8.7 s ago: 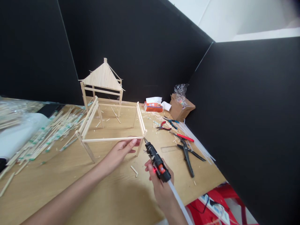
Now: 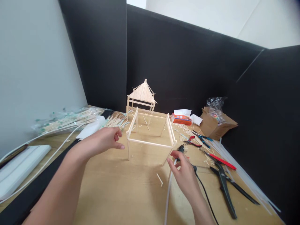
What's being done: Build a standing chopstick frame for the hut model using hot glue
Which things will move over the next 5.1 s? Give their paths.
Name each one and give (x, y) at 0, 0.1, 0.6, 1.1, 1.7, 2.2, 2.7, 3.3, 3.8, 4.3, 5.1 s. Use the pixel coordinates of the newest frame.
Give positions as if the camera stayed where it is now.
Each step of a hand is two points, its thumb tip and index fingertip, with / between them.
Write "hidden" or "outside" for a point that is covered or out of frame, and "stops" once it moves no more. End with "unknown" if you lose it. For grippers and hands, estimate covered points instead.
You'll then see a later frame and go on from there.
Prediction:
black hot glue gun: (181, 154) (181, 154) (181, 154) (181, 154) (181, 154) (181, 154) (181, 153) (183, 152) (182, 146) (182, 147) (183, 148)
clear and green chopstick wrapper: hidden hidden hidden hidden (109, 142) (57, 211) hidden hidden hidden hidden hidden
left hand: (123, 147)/(119, 140) (124, 150)/(121, 143) (115, 145)/(113, 146) unknown
right hand: (171, 159)/(171, 155) (170, 158)/(171, 154) (174, 168)/(175, 174) (177, 174)/(177, 176) (171, 173)/(171, 176) unknown

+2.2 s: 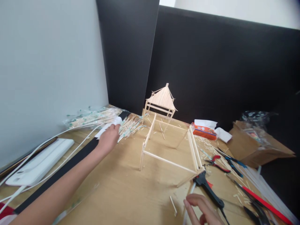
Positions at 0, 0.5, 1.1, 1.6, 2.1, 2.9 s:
black hot glue gun: (204, 184) (205, 180) (207, 178) (204, 167) stops
left hand: (119, 135)/(121, 129) (133, 126)/(131, 123) (131, 125)/(128, 123) (131, 127)/(129, 125) unknown

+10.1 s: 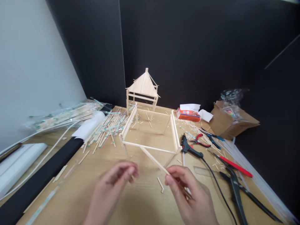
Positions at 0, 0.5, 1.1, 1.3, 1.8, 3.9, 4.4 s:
wooden chopstick: (162, 168) (145, 146) (143, 145) (144, 145) (144, 145) (143, 161) (187, 181)
wooden chopstick: (163, 167) (146, 144) (144, 142) (145, 142) (145, 142) (256, 204) (184, 159)
left hand: (135, 169)/(135, 171) (122, 140)/(119, 133) (121, 139)/(122, 134) (121, 138)/(122, 134) (120, 139)/(122, 137) (155, 192)/(168, 179) (187, 182)/(186, 184)
right hand: (170, 179)/(166, 176) (153, 150)/(157, 156) (153, 147)/(157, 151) (153, 146)/(158, 151) (153, 146)/(158, 150) (198, 170)/(193, 168) (187, 168)/(189, 157)

